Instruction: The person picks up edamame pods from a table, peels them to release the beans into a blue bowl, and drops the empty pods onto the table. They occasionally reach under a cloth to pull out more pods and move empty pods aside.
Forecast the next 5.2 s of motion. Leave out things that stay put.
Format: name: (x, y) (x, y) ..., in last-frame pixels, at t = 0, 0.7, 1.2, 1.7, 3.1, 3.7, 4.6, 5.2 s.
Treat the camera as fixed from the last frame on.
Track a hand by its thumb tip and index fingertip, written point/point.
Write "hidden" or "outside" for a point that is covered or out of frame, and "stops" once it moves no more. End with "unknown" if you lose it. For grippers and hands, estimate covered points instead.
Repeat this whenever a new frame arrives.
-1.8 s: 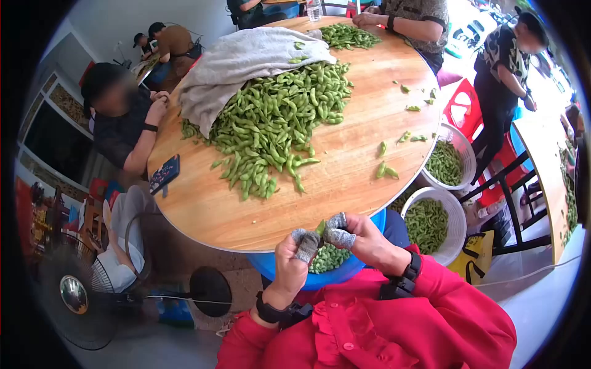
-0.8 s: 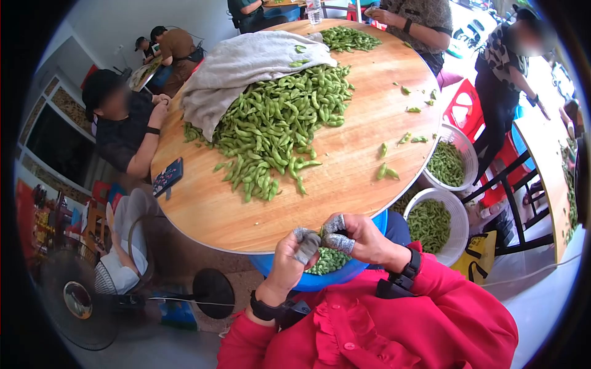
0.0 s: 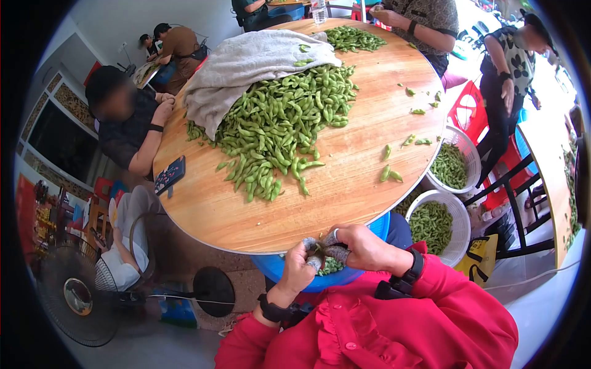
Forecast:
green edamame pod: (320, 247) (301, 184) hidden hidden hidden hidden hidden hidden
green edamame pod: hidden hidden (308, 217) (324, 237) (325, 239) (319, 241) (326, 235) (324, 234)
left hand: (320, 255)/(323, 250) (305, 253)/(304, 242) (302, 221)/(302, 213) (320, 244)/(317, 239) (320, 242)/(321, 237) (312, 244)/(316, 234) (324, 254)/(321, 242) (310, 261)/(312, 250)
right hand: (333, 250)/(330, 246) (309, 190)/(310, 187) (351, 217)/(350, 212) (333, 239)/(328, 239) (332, 242)/(330, 241) (332, 248)/(328, 239) (331, 241)/(331, 243) (331, 244)/(330, 245)

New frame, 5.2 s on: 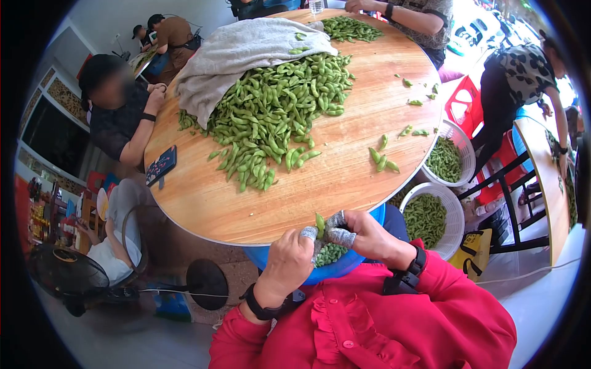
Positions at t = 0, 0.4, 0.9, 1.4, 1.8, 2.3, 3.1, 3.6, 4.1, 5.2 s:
green edamame pod: (319, 225) (319, 224) (319, 224) (317, 230) (313, 234) (337, 202) hidden hidden hidden hidden
green edamame pod: hidden hidden hidden hidden hidden hidden (311, 173) (317, 211) (318, 216) (321, 216)
left hand: (306, 252)/(307, 242) (307, 251)/(306, 241) (314, 246)/(315, 231) (315, 239)/(317, 242) (309, 242)/(315, 240) (322, 251)/(328, 242) (310, 179)/(307, 176) unknown
right hand: (327, 236)/(326, 236) (326, 232)/(325, 233) (325, 234)/(324, 235) (326, 244)/(325, 240) (328, 251)/(323, 241) (348, 208)/(346, 205) (360, 203)/(355, 197) (330, 212)/(325, 213) (327, 217)/(324, 217) (331, 218)/(326, 218)

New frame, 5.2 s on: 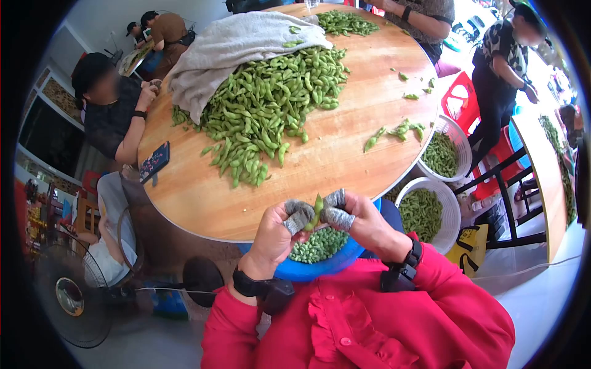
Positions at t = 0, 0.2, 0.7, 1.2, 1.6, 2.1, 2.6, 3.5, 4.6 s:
green edamame pod: (315, 211) (316, 209) (308, 220) (307, 216) (299, 219) (299, 228) (341, 217) hidden hidden
left hand: (307, 213)/(309, 213) (323, 224)/(314, 214) (291, 215)/(309, 225) (305, 226)/(309, 228) (300, 227)/(307, 221) (302, 238)/(298, 230) (311, 248)/(317, 237) (333, 249)/(330, 244) (304, 255)/(320, 257)
right hand: (325, 213)/(320, 213) (326, 209)/(323, 209) (320, 224)/(312, 220) (315, 223)/(312, 223) (310, 226)/(308, 223) (309, 237)/(306, 233) (351, 222)/(348, 218) (405, 219)/(405, 213) (328, 252)/(325, 251)

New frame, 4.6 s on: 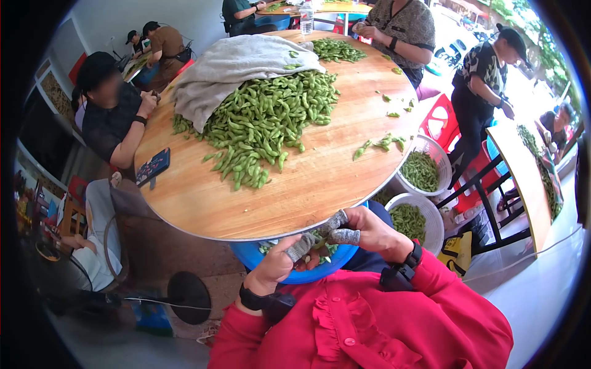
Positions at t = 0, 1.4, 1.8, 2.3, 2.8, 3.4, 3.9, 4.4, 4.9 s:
green edamame pod: (319, 239) (305, 207) (304, 208) (305, 210) (308, 211) (309, 216) (308, 217) (314, 213) hidden
left hand: (309, 241)/(321, 245) (309, 221)/(307, 220) (307, 219)/(302, 219) (296, 215)/(301, 216) (306, 226)/(304, 216) (309, 228)/(306, 218) (304, 225)/(301, 216) (313, 231)/(312, 227) (286, 179)/(282, 174)
right hand: (332, 234)/(328, 236) (313, 207)/(310, 213) (312, 209)/(310, 215) (311, 212)/(307, 213) (313, 214)/(311, 216) (317, 221)/(313, 219) (315, 217)/(313, 220) (323, 209)/(317, 213) (421, 175)/(421, 168)

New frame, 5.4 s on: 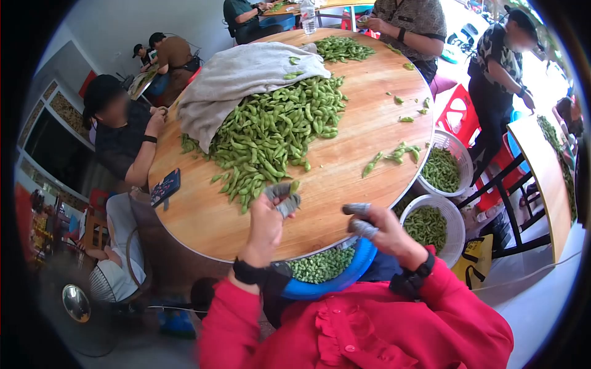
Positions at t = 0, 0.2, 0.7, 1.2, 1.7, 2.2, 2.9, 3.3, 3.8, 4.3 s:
green edamame pod: (293, 188) (295, 216) (309, 246) (320, 242) (322, 245) (323, 252) (318, 239) (314, 246) stops
left hand: (297, 200)/(290, 186) (301, 227)/(291, 212) (292, 232)/(317, 253) (319, 255)/(320, 251) (319, 257)/(317, 262) (323, 265)/(319, 270) (314, 248)/(310, 244) (299, 236)/(313, 247) (308, 247)/(312, 251) (312, 255)/(313, 256)
right hand: (353, 225)/(346, 209) (313, 234)/(305, 222) (335, 239)/(320, 225) (335, 239)/(327, 241) (333, 250)/(327, 253) (330, 256)/(328, 257) (324, 245)/(319, 244) (326, 250)/(322, 246) (323, 247)/(322, 249) (319, 251)/(317, 251)

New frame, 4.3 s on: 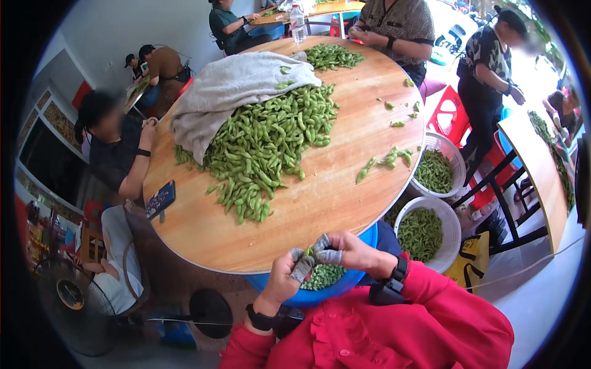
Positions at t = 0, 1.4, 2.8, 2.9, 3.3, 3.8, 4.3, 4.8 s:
green edamame pod: hidden hidden hidden (275, 180) (274, 197) (312, 245) (318, 248) (311, 246)
left hand: (310, 261)/(311, 263) (303, 261)/(302, 256) (272, 186)/(262, 189) (272, 180)/(262, 185) (282, 204)/(281, 204) (305, 253)/(309, 252) (311, 257)/(314, 254) (296, 252)/(308, 258)
right hand: (317, 257)/(315, 257) (322, 261)/(319, 258) (418, 210)/(416, 201) (404, 213)/(403, 204) (347, 228)/(341, 221) (323, 240)/(317, 246) (325, 241)/(320, 244) (324, 247)/(315, 244)

